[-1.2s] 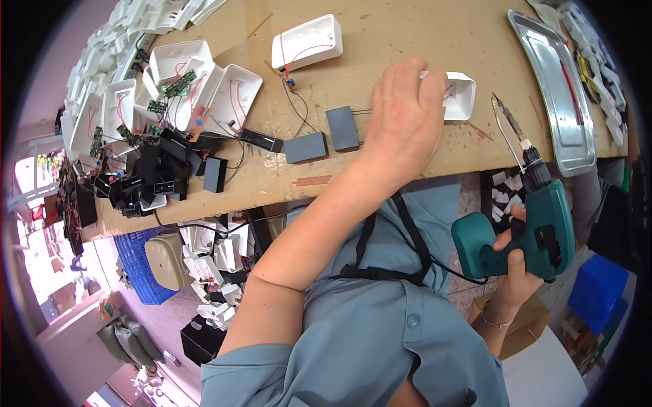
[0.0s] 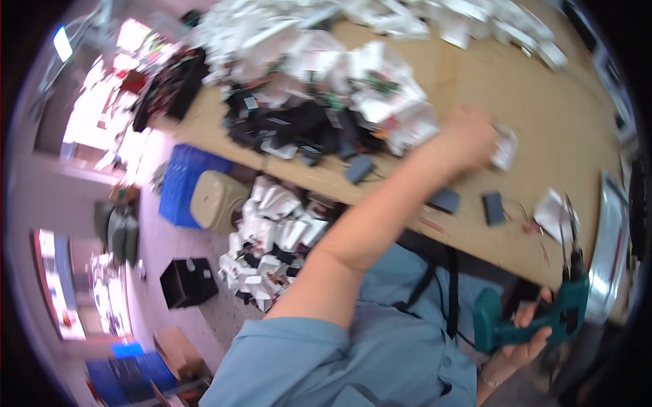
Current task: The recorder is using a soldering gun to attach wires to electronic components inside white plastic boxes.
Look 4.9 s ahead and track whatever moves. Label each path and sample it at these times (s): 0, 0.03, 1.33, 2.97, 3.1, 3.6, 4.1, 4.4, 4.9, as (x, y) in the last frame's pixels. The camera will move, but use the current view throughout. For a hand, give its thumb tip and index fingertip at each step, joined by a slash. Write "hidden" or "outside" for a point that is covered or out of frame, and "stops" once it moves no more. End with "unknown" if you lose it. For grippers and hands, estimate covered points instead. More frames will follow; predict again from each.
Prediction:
green soldering gun: (558, 310) (560, 307) (543, 217) (534, 292) (535, 288) (534, 274) stops
white plastic box with red wires: (497, 146) (501, 154) (496, 173) (502, 176) stops
left hand: (479, 149)/(481, 144) (487, 155)/(492, 150) (487, 196)/(495, 194) (501, 175)/(500, 172) (500, 174)/(500, 171) (501, 175)/(501, 172) (508, 171)/(505, 169) (498, 172)/(497, 169) (504, 172)/(501, 170)
right hand: (545, 327)/(551, 286) (548, 325)/(553, 285) (553, 229)/(532, 193) (509, 307)/(526, 278) (509, 303)/(528, 274) (506, 290)/(527, 263) (505, 288)/(522, 268) (505, 289)/(524, 268) (503, 293)/(530, 264)

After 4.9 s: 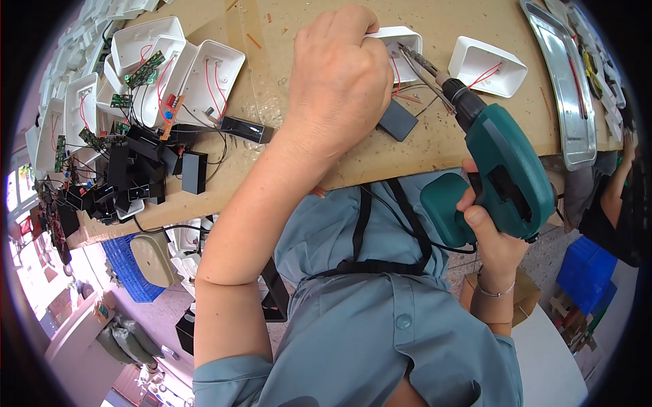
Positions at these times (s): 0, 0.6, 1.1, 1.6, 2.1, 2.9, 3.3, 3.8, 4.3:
green soldering gun: (505, 168) (505, 172) (532, 208) (573, 243) (605, 243) (625, 149) (612, 120) (606, 105) (600, 103)
white plastic box with red wires: (389, 54) (388, 53) (383, 50) (381, 56) (375, 59) stops
left hand: (386, 47)/(379, 46) (392, 45)/(386, 42) (386, 43)/(380, 40) (374, 66)/(368, 53) (555, 221)/(567, 198) (590, 145)/(587, 127) (581, 124)/(576, 108) (577, 117)/(571, 102) (563, 197)/(587, 174)
right hand: (467, 208)/(490, 154) (465, 213)/(489, 159) (503, 242)/(519, 177) (557, 260)/(573, 215) (604, 257)/(606, 212) (631, 161)/(624, 132) (617, 124)/(610, 105) (602, 108)/(598, 95) (574, 122)/(590, 112)

